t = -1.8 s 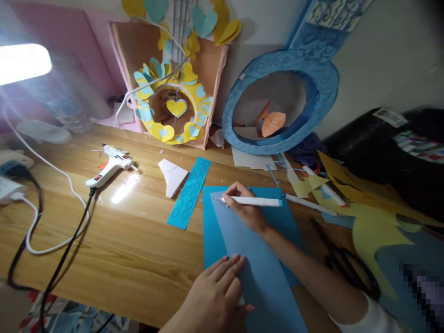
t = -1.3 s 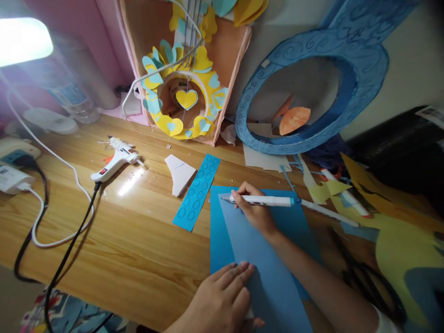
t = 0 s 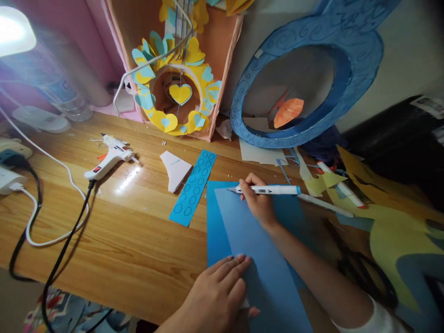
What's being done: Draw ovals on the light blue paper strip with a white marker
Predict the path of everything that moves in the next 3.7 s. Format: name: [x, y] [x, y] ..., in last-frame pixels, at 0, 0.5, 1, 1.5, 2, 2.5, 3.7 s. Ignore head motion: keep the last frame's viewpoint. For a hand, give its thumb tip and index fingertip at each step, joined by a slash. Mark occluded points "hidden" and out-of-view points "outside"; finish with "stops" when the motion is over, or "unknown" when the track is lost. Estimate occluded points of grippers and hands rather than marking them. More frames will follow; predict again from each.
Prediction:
white marker with turquoise end: [266, 190] [269, 188] [268, 190] [269, 204] [266, 203] [270, 206] [277, 203]
right hand: [241, 180]/[246, 194] [243, 180]/[249, 194] [242, 184]/[250, 197] [233, 196]/[243, 206] [231, 200]/[243, 210] [234, 201]/[246, 211] [241, 198]/[255, 210]

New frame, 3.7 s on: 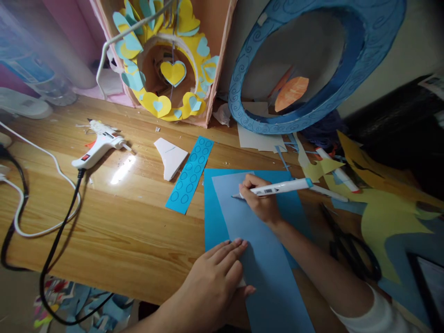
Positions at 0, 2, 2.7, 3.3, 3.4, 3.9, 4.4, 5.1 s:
white marker with turquoise end: [275, 189] [293, 275] [272, 226] [261, 201] [260, 201] [265, 200] [266, 203] [270, 199]
left hand: [254, 290]/[244, 277] [242, 281]/[231, 259] outside/[225, 302] [245, 275]/[235, 266] stops
right hand: [238, 185]/[253, 196] [269, 257]/[252, 289] unknown

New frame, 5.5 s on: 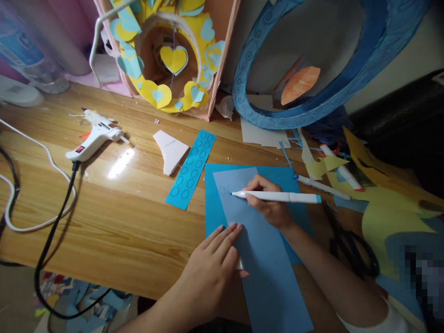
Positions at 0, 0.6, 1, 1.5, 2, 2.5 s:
white marker with turquoise end: [277, 196] [280, 198] [280, 192] [271, 211] [274, 208] [279, 211]
right hand: [245, 192]/[251, 196] [248, 189]/[253, 194] [249, 189]/[249, 188] [235, 200]/[243, 206] [238, 197]/[246, 205] [242, 198]/[254, 211]

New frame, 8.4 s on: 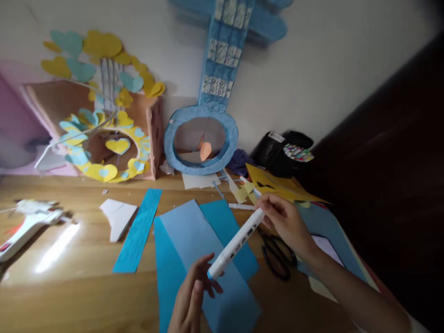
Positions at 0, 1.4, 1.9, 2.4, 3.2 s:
light blue paper strip: [205, 259] [205, 259] [202, 267] [191, 279] [235, 209]
white marker with bright blue end: [237, 243] hidden [257, 254] [237, 248] [205, 239]
left hand: [200, 273]/[219, 268] outside outside/[222, 324] outside outside

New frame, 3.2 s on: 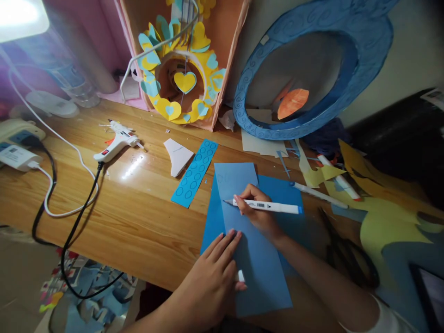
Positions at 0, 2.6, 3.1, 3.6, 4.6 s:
white marker with bright blue end: [265, 205] outside outside outside outside
yellow paper sheet with cutouts: [385, 178] outside [395, 185] outside [398, 158]
left hand: [246, 287]/[233, 282] [416, 116]/[417, 105] [359, 165]/[357, 163] outside [382, 182]/[384, 169]
right hand: [235, 197]/[245, 205] outside outside unknown

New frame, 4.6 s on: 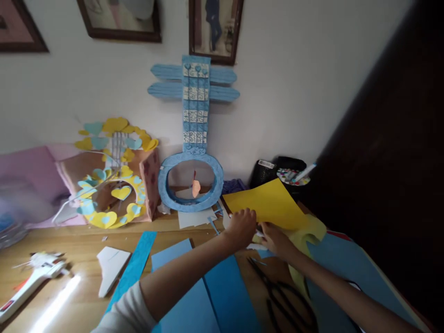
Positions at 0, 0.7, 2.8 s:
white marker with red end: hidden outside [249, 239]
white marker with dark blue end: [257, 247] [257, 247] [218, 272]
left hand: [258, 229]/[256, 219] outside outside/[174, 327]
right hand: [256, 234]/[256, 230] [253, 291]/[250, 293] [234, 268]/[228, 260]

